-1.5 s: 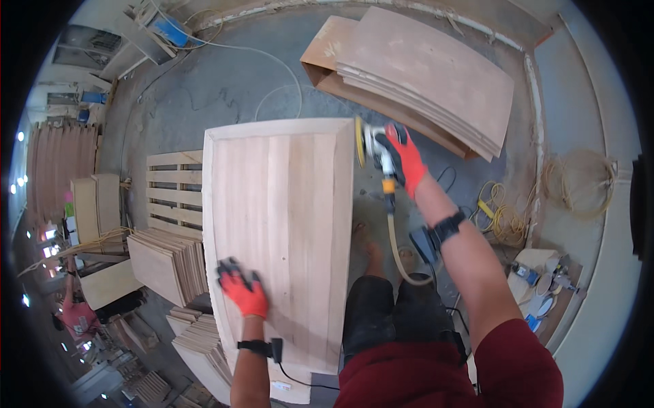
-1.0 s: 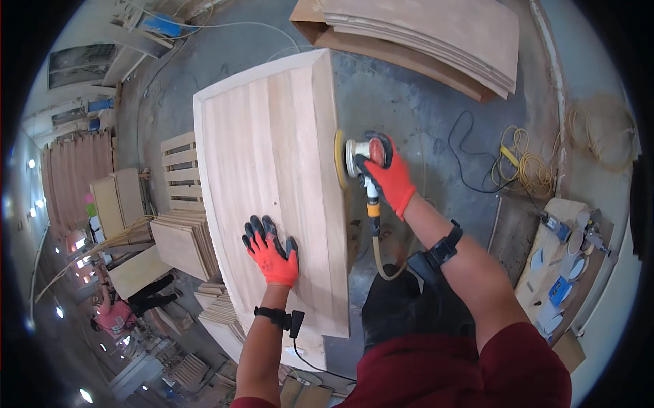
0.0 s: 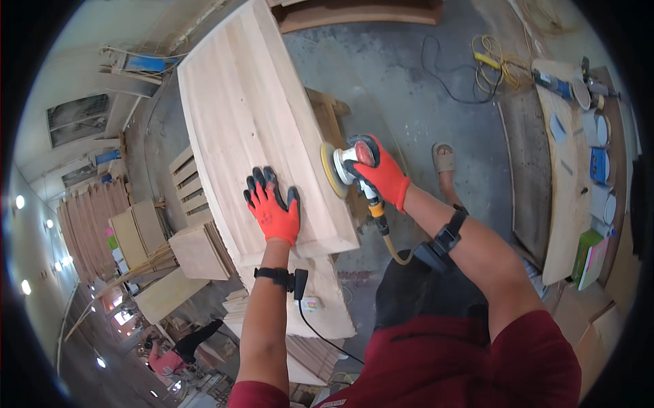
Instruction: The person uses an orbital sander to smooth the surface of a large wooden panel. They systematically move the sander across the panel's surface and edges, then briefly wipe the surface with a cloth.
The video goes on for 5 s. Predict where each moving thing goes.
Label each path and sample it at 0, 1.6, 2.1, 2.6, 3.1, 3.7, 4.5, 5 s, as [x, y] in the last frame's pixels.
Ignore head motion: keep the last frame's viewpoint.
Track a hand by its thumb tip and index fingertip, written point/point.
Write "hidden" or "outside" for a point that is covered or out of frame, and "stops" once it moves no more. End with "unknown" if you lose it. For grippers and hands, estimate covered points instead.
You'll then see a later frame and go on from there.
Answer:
pneumatic orbital sander: [347, 164] [353, 217] [340, 192] [314, 162] [308, 133] [325, 91] [307, 51] [294, 32]
left hand: [291, 199]/[269, 182] [292, 196]/[269, 181] [295, 195]/[272, 179] [295, 202]/[274, 185] [299, 207]/[276, 187] [308, 211]/[285, 195] [271, 145]/[246, 136] [262, 113]/[237, 112]
right hand: [348, 166]/[351, 145] [360, 237]/[359, 202] [343, 210]/[344, 167] [322, 179]/[318, 139] [318, 147]/[319, 104] [321, 95]/[333, 67] [305, 61]/[312, 30] [294, 42]/[298, 15]

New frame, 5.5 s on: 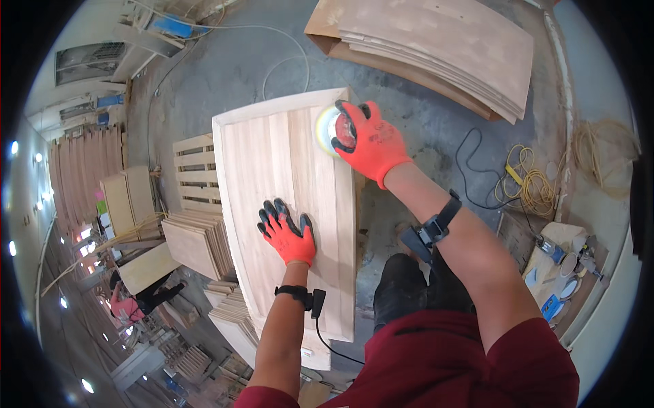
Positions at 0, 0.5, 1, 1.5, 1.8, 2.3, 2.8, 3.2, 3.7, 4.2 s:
pneumatic orbital sander: [337, 130] [351, 94] [356, 86] [347, 228] [348, 96] [348, 292] [343, 312] [344, 299] [341, 301] [349, 147]
left hand: [305, 222]/[281, 210] [305, 225]/[280, 207] [309, 228]/[284, 211] [308, 223]/[286, 208] [308, 216]/[288, 202] [302, 252]/[281, 240] [292, 300]/[274, 293] [295, 300]/[273, 292] [293, 304]/[271, 296] [294, 302]/[280, 297]
right hand: [347, 148]/[358, 103] [353, 101]/[374, 72] [359, 86]/[369, 56] [350, 234]/[335, 222] [350, 114]/[343, 79] [352, 308]/[337, 294] [356, 315]/[338, 311] [354, 304]/[338, 289] [353, 310]/[331, 289] [353, 158]/[336, 115]

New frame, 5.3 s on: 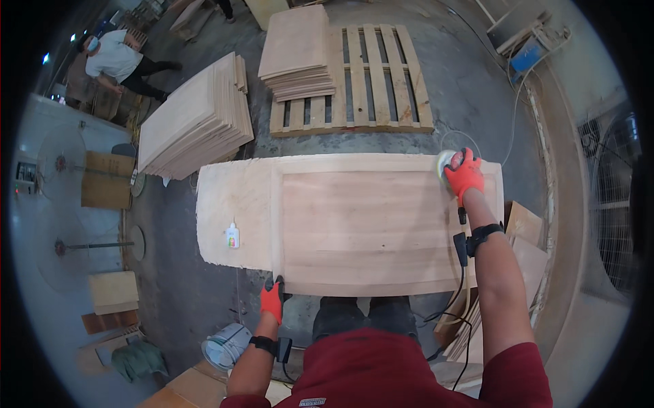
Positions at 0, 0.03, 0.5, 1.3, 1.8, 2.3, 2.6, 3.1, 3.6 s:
pneumatic orbital sander: [453, 165] [449, 165] [333, 155] [282, 278] [293, 268] [298, 263] [290, 189] [315, 185] [307, 191]
left hand: [280, 277]/[282, 277] [279, 275]/[281, 275] [295, 275]/[293, 269] [264, 268]/[289, 269] [264, 263]/[291, 268] [268, 263]/[292, 266] [272, 263]/[293, 267] [284, 264]/[296, 274] [283, 265]/[290, 273]
right hand: [448, 170]/[467, 149] [443, 170]/[463, 149] [332, 164]/[343, 134] [292, 289]/[277, 271] [299, 277]/[287, 257] [305, 274]/[292, 250] [291, 196]/[291, 173] [312, 196]/[317, 169] [310, 198]/[313, 172]

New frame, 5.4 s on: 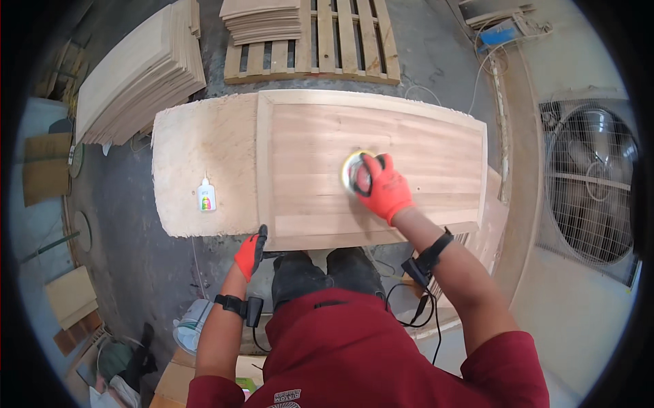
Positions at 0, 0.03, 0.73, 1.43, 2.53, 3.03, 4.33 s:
pneumatic orbital sander: [359, 173] [357, 177] [392, 133] [398, 138] [389, 120] [275, 112] [426, 117]
right hand: [365, 183]/[371, 151] [360, 189]/[365, 157] [390, 139]/[405, 116] [395, 148]/[409, 122] [385, 125]/[400, 105] [274, 119]/[277, 94] [423, 121]/[440, 103]

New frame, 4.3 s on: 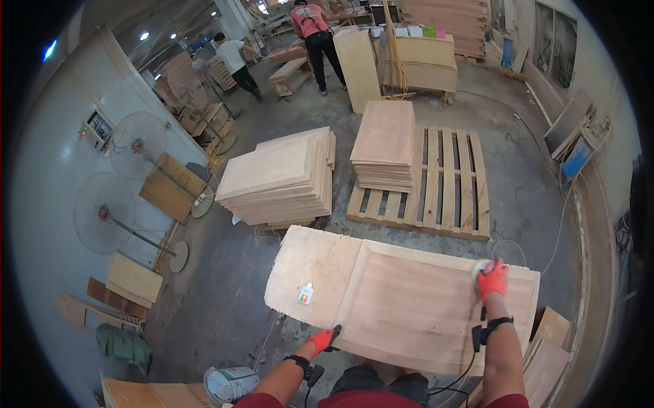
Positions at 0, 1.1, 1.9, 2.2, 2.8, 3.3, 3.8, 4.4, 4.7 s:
pneumatic orbital sander: [485, 271] [504, 361] [531, 300] [524, 334] [373, 342] [326, 359] outside outside outside
left hand: [339, 325]/[340, 336] [316, 313]/[322, 325] [337, 320]/[333, 326] [343, 318]/[337, 322] [336, 325]/[340, 329] [305, 333]/[303, 337] [323, 328]/[317, 325] outside/[360, 407] outside/[356, 404]
right hand: [482, 274]/[499, 258] [493, 370]/[513, 354] [523, 297]/[539, 282] [519, 333]/[538, 322] [364, 346]/[387, 330] [326, 364]/[348, 351] outside outside outside

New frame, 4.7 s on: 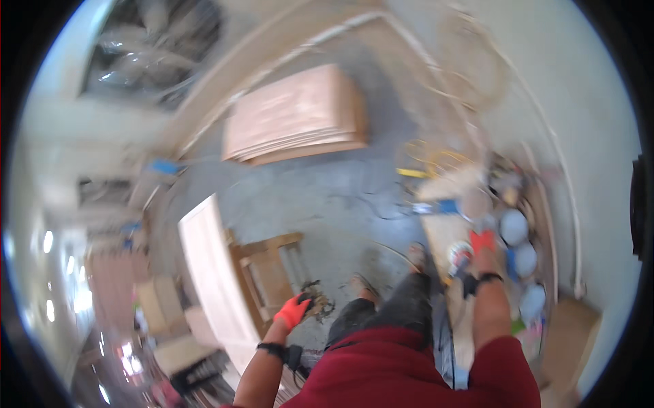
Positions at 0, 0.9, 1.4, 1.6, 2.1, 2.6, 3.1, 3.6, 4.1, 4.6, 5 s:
folded gray-blue sandpaper: [486, 223] [250, 267] [222, 277] [220, 276] [214, 254] [208, 237] [191, 240] [234, 179] [201, 210] [238, 192] [202, 213]
left hand: [308, 302]/[308, 298] [226, 299]/[230, 285] [209, 298]/[208, 292] [205, 287]/[203, 285] [197, 263]/[194, 264] [190, 248]/[190, 246] [185, 246]/[188, 250] [208, 245]/[203, 255] [220, 246]/[217, 256] [219, 245]/[217, 256] [207, 245]/[200, 254]
right hand: [467, 232]/[475, 234] [243, 312]/[227, 300] [210, 304]/[207, 299] [204, 287]/[203, 286] [198, 255]/[201, 253] [184, 243]/[183, 240] [179, 238]/[179, 237] [211, 190]/[211, 184] [189, 217]/[191, 210] [206, 207]/[206, 199] [192, 220]/[197, 217]

